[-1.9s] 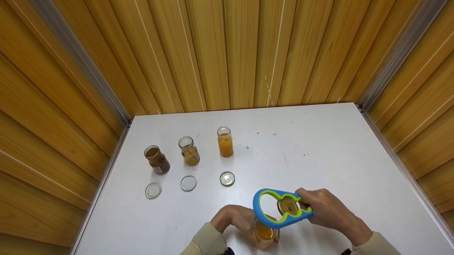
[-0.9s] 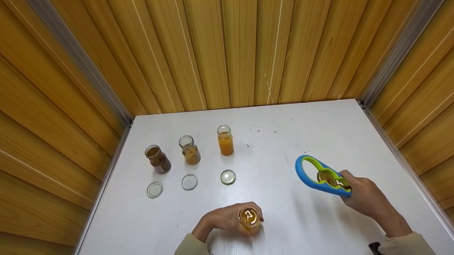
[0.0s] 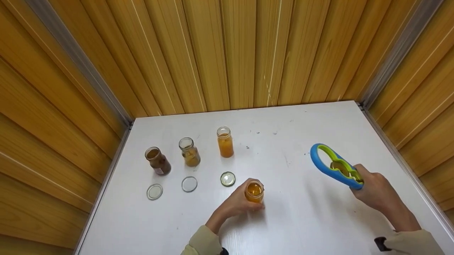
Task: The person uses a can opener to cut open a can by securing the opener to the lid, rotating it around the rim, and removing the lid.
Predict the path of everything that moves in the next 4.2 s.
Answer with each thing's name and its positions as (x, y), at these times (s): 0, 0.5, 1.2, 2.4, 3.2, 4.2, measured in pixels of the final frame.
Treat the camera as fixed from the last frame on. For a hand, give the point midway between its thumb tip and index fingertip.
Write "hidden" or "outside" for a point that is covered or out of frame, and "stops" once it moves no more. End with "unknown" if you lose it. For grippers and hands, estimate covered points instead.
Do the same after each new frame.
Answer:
glass jar of orange fruit with green label: (255, 194) (259, 183) (265, 170) (266, 145) (264, 136) (264, 135)
blue and green jar opener: (337, 166) (339, 166) (341, 165) (341, 164) (344, 163) (346, 163)
gold metal jar lid: (340, 169) (342, 167) (343, 167) (344, 166) (347, 165) (349, 165)
left hand: (266, 198) (271, 186) (276, 170) (269, 148) (267, 140) (265, 143)
right hand: (355, 182) (358, 182) (359, 182) (360, 180) (362, 181) (365, 181)

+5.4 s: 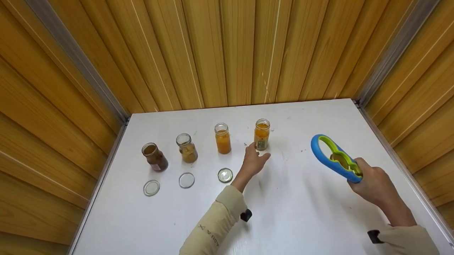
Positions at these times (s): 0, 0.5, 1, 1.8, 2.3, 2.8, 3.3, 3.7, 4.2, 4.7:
blue and green jar opener: (337, 159) (332, 159) (323, 162) (310, 166) (299, 172) (285, 181) (273, 189) (267, 196) (262, 202) (261, 203)
gold metal jar lid: (339, 160) (334, 161) (326, 163) (313, 167) (303, 173) (289, 182) (278, 190) (272, 196) (268, 201) (267, 203)
left hand: (266, 150) (266, 153) (267, 157) (269, 166) (274, 175) (274, 183) (271, 186) (271, 193) stops
right hand: (355, 176) (350, 176) (341, 176) (329, 179) (318, 184) (305, 190) (294, 197) (288, 202) (283, 207) (281, 209)

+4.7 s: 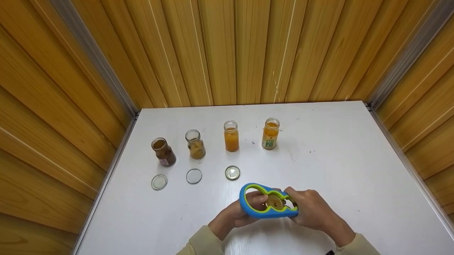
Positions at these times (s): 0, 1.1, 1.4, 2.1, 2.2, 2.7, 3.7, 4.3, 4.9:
blue and green jar opener: (269, 202) (275, 196) (279, 192) (296, 181) (299, 179) (311, 175) (327, 169) (335, 166) (341, 166)
gold metal jar lid: (275, 202) (269, 198) (265, 195) (262, 192) (262, 190) (263, 180) (273, 168) stops
left hand: (279, 195) (274, 193) (273, 193) (268, 185) (267, 185) (268, 176) (283, 168) stops
right hand: (288, 209) (291, 203) (297, 200) (314, 192) (317, 191) (330, 188) (345, 183) (354, 182) (358, 183)

